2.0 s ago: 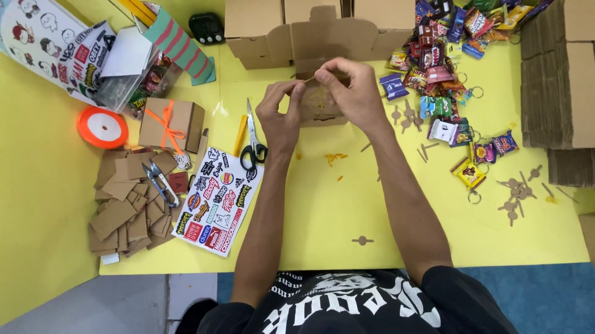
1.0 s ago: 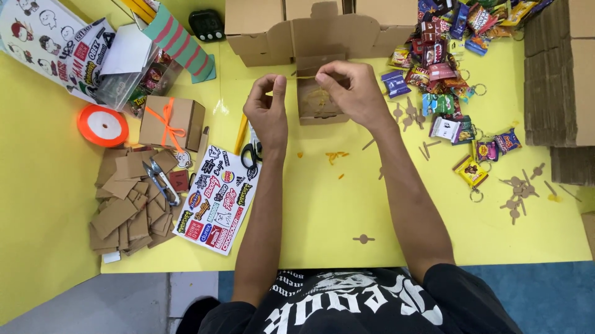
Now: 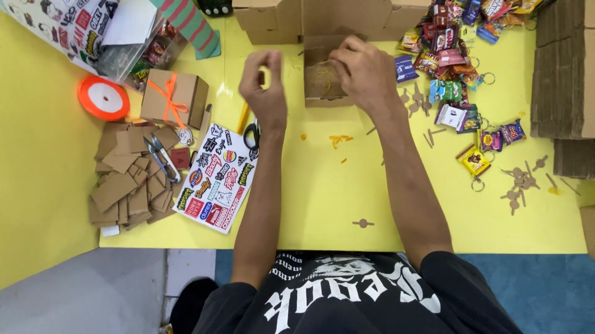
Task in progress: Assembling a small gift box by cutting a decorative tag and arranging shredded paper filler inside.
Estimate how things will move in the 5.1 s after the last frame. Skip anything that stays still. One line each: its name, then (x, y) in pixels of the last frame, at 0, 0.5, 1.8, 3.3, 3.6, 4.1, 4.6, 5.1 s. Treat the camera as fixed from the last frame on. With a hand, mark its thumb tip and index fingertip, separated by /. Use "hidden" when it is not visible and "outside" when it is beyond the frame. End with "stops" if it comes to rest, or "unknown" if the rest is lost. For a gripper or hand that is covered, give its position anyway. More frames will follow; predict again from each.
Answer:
pinch of yellow paper shreds: (337, 139) (337, 139) (342, 125) (333, 56) (335, 46) (337, 45) (325, 43) (331, 47)
left hand: (276, 53)/(280, 57) (314, 65)/(322, 52) (317, 44)/(312, 55) (326, 62)/(330, 61) (341, 55)/(343, 36) (331, 43)/(335, 41) (324, 40)/(325, 34) (326, 63)/(329, 59)
right hand: (330, 61)/(330, 59) (335, 49)/(334, 53) (345, 126)/(342, 130) (338, 51)/(332, 56) (341, 40)/(334, 47) (349, 35)/(341, 44) (325, 46)/(322, 48) (337, 32)/(334, 41)

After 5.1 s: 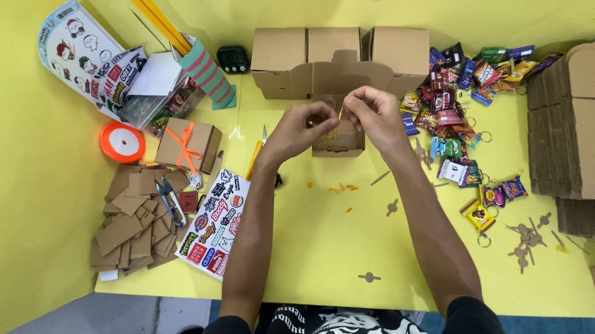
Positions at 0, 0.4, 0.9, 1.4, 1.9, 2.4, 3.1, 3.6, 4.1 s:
pinch of yellow paper shreds: (341, 111) (338, 103) (347, 111) (344, 109) (341, 107) (327, 120) (326, 119) stops
left hand: (337, 125)/(340, 121) (334, 103)/(340, 90) (332, 135)/(334, 137) (343, 124)/(346, 123) (327, 119)/(331, 122) (322, 124)/(329, 124) (315, 119)/(319, 123) (313, 115)/(316, 117) (318, 119)/(320, 120)
right hand: (348, 99)/(344, 107) (342, 100)/(338, 105) (359, 92)/(356, 99) (351, 95)/(347, 102) (356, 99)/(352, 102) (329, 125)/(325, 109) (344, 114)/(338, 107) (335, 119)/(330, 122) (325, 124)/(321, 104)

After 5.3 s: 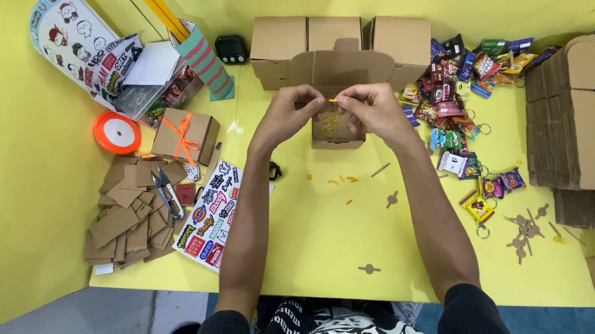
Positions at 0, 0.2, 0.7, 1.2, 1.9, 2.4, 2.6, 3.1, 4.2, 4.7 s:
pinch of yellow paper shreds: (333, 100) (334, 98) (333, 100) (337, 100) (330, 102) (339, 94) (339, 92) (326, 100) (343, 88) (334, 91)
left hand: (321, 103)/(327, 103) (335, 102)/(337, 93) (316, 105)/(319, 97) (329, 107)/(334, 106) (328, 105)/(333, 105) (330, 112)/(337, 112) (324, 102)/(331, 106) (325, 98)/(333, 106) (312, 100)/(317, 93) (316, 98)/(321, 106)
right hand: (341, 99)/(334, 103) (340, 98)/(335, 99) (347, 91)/(341, 95) (349, 89)/(342, 93) (333, 95)/(328, 99) (353, 80)/(348, 86) (356, 78)/(352, 84) (329, 101)/(325, 97) (352, 81)/(348, 84) (359, 84)/(354, 86)

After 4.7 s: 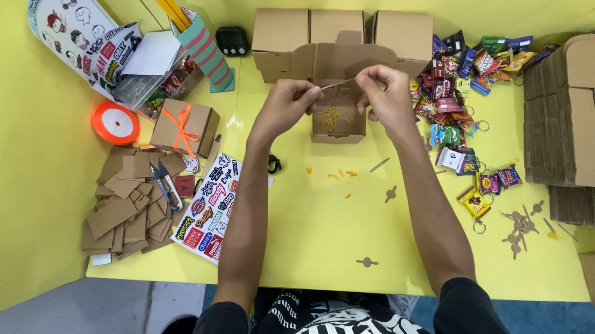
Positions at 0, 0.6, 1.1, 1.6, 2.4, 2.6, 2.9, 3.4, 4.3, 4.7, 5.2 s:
pinch of yellow paper shreds: (337, 83) (330, 100) (325, 91) (331, 86) (337, 97) (342, 92) (334, 89) (331, 95) (325, 102) (330, 92) (325, 104)
left hand: (319, 91)/(324, 99) (323, 105)/(329, 109) (317, 93)/(320, 93) (321, 87)/(323, 90) (336, 95)/(338, 73) (345, 98)/(348, 89) (325, 94)/(328, 88) (329, 99)/(334, 94) (323, 108)/(327, 104) stops
right hand: (363, 77)/(357, 79) (335, 101)/(330, 99) (356, 83)/(338, 78) (343, 83)/(338, 85) (346, 86)/(340, 90) (347, 86)/(340, 90) (349, 87)/(343, 90) (336, 93)/(331, 91) (328, 103)/(321, 87) (344, 85)/(336, 84) (330, 101)/(326, 86)

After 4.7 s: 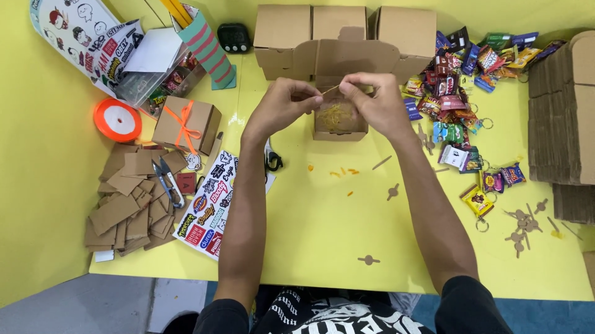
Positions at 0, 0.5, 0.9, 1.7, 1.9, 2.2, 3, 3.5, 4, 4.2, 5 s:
pinch of yellow paper shreds: (331, 89) (326, 101) (328, 100) (343, 83) (341, 81) (332, 94) (331, 85) (331, 94) (344, 87) (343, 87) (333, 93)
left hand: (320, 104)/(324, 99) (323, 104)/(328, 101) (325, 112)/(329, 111) (336, 92)/(335, 100) (328, 87)/(332, 96) (329, 97)/(334, 95) (313, 86)/(317, 83) (329, 92)/(330, 104) (323, 85)/(330, 82) (349, 90)/(351, 81) (330, 94)/(334, 97)
right hand: (345, 82)/(337, 81) (332, 98)/(327, 83) (337, 97)/(332, 97) (352, 77)/(352, 85) (356, 77)/(354, 84) (334, 95)/(331, 76) (352, 91)/(346, 90) (329, 100)/(329, 87) (347, 83)/(345, 90) (346, 89)/(338, 85) (334, 98)/(330, 93)

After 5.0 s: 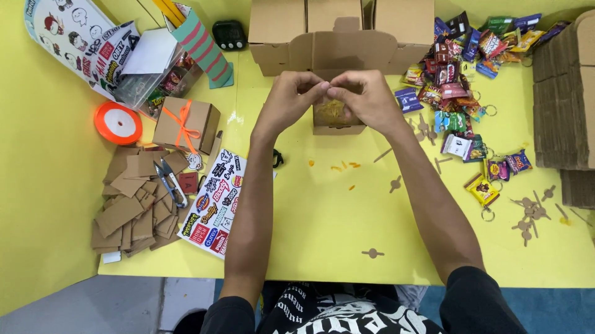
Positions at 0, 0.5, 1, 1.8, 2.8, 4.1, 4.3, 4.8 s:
pinch of yellow paper shreds: (329, 86) (342, 87) (341, 79) (327, 93) (337, 87) (324, 94) (330, 94) (337, 87)
left hand: (326, 88)/(330, 91) (324, 99)/(319, 111) (341, 86)/(342, 96) (320, 95)/(325, 99) (329, 94)/(326, 106) (326, 94)/(322, 108) (329, 98)/(322, 109) (315, 82)/(319, 81)
right hand: (330, 91)/(326, 86) (353, 64)/(350, 73) (344, 73)/(340, 76) (332, 95)/(329, 93) (347, 73)/(346, 79) (321, 97)/(325, 98) (329, 88)/(333, 96) (343, 78)/(342, 84)

